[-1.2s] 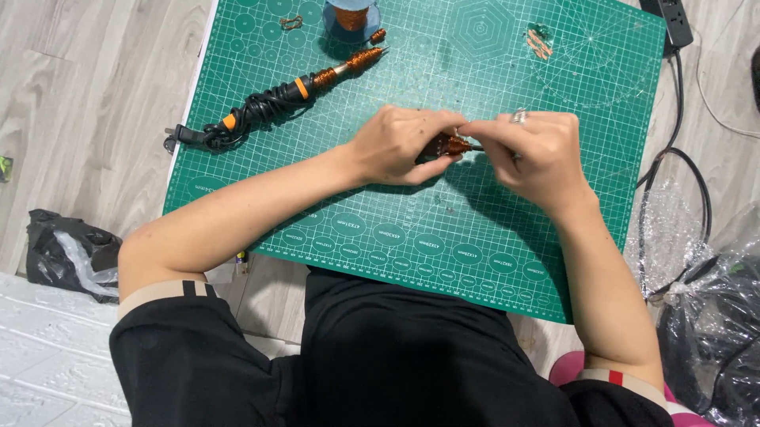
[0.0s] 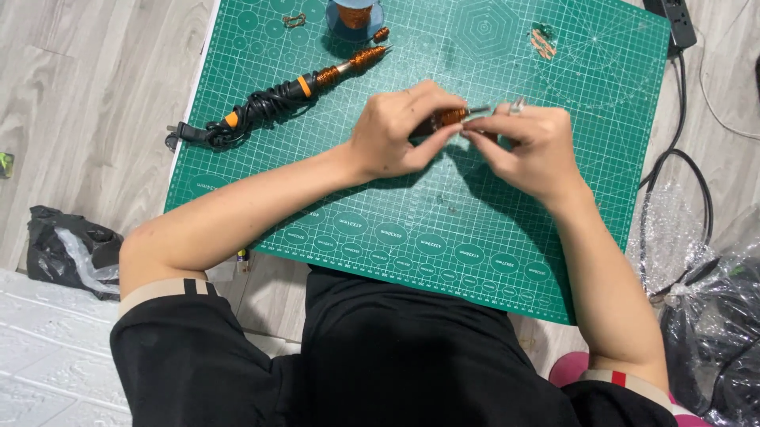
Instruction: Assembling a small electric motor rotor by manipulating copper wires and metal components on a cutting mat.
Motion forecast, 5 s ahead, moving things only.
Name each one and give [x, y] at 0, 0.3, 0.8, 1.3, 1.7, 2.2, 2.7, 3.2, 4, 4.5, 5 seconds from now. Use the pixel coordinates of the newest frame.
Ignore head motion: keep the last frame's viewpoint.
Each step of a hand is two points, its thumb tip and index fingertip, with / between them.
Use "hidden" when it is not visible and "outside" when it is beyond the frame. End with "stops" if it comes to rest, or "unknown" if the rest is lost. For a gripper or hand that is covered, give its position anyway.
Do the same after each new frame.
small motor rotor with copper windings: [443, 119] [445, 133] [438, 116] [439, 136] [442, 159] [430, 154] [439, 168] [435, 135] [447, 140] [444, 134] [442, 105]
left hand: [457, 125]/[465, 105] [457, 138]/[469, 121] [454, 122]/[452, 88] [449, 144]/[459, 104] [446, 170]/[457, 144] [441, 161]/[444, 145] [447, 179]/[449, 155] [446, 148]/[440, 125] [457, 150]/[467, 124] [452, 142]/[458, 124] [454, 115]/[456, 89]
right hand: [468, 127]/[470, 133] [480, 115]/[474, 132] [465, 130]/[463, 133] [470, 120]/[474, 133] [464, 134]/[467, 137] [462, 159]/[455, 162] [459, 154]/[461, 153] [457, 155]/[453, 155] [467, 141]/[460, 133] [478, 113]/[474, 122] [476, 120]/[467, 126]

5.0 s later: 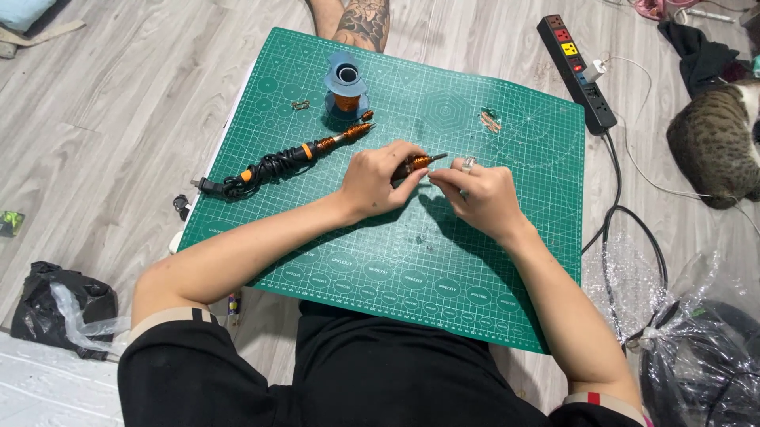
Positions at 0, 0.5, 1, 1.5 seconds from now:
small motor rotor with copper windings: [414, 164] [423, 188] [424, 182] [418, 163]
left hand: [424, 171]/[424, 153] [431, 196]/[438, 175] [430, 188]/[436, 173] [427, 169]/[429, 151]

